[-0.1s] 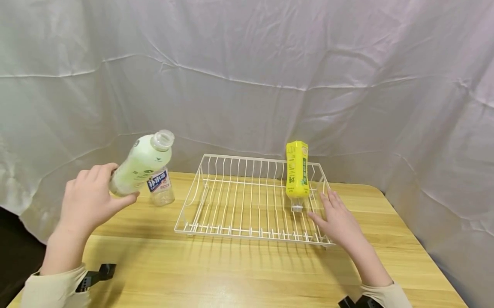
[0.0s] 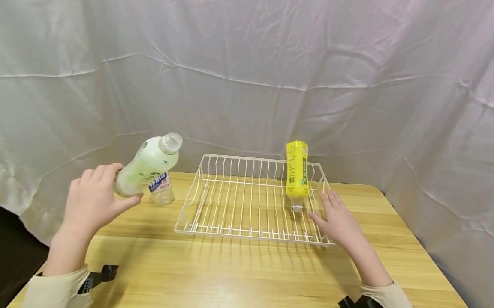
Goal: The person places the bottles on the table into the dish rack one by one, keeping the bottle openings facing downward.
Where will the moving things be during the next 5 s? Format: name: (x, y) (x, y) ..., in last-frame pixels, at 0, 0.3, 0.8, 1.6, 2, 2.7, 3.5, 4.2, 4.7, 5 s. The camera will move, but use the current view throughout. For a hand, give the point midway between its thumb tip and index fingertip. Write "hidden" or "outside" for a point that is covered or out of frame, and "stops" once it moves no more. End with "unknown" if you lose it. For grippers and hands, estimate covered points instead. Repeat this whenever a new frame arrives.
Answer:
pale green plastic bottle: (147, 166) (167, 173) (203, 189) (226, 204) (235, 207) (242, 215) (249, 206) (243, 214) (240, 215) (237, 213)
left hand: (132, 184) (147, 186) (174, 197) (194, 204) (202, 205) (209, 207) (209, 199) (209, 204) stops

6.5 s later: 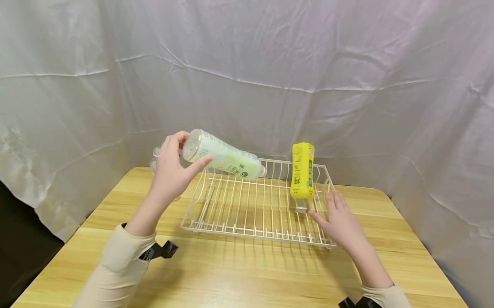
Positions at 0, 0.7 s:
pale green plastic bottle: (225, 157) (252, 157)
left hand: (203, 147) (255, 128)

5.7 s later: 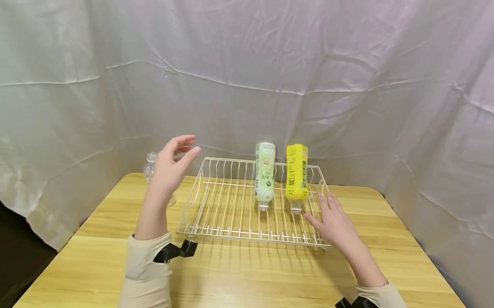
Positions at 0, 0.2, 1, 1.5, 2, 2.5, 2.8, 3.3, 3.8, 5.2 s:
clear plastic bottle with blue and pink label: (152, 175) (152, 175) (152, 175) (152, 175) (152, 175) (157, 180) (157, 180) (155, 179) (155, 175) (186, 156)
left hand: (199, 142) (172, 146) (146, 182) (155, 194) (164, 195) (166, 194) (165, 195) (163, 195) (160, 191) (175, 166)

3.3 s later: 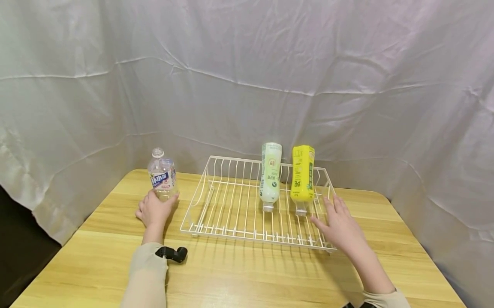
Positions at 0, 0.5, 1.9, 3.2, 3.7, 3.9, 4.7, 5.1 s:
clear plastic bottle with blue and pink label: (162, 177) (162, 173) (197, 155) (265, 190) (277, 201) (280, 202) (286, 198) (284, 199)
left hand: (168, 192) (165, 188) (181, 164) (240, 183) (253, 192) (255, 193) (257, 187) (253, 184)

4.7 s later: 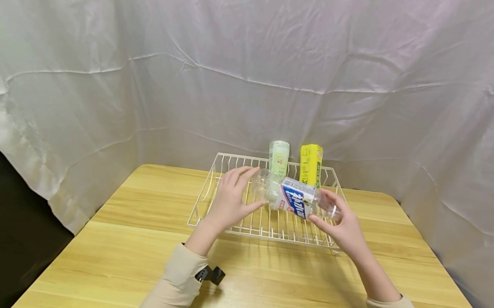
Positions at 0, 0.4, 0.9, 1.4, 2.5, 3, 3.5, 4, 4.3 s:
clear plastic bottle with blue and pink label: (294, 196) (292, 197) (289, 198) (283, 199) (247, 182) (237, 169) (242, 168) (245, 173) (246, 173)
left hand: (264, 185) (260, 182) (259, 186) (258, 186) (233, 169) (228, 154) (242, 148) (247, 152) (251, 149)
right hand: (316, 204) (316, 205) (313, 207) (306, 210) (328, 201) stops

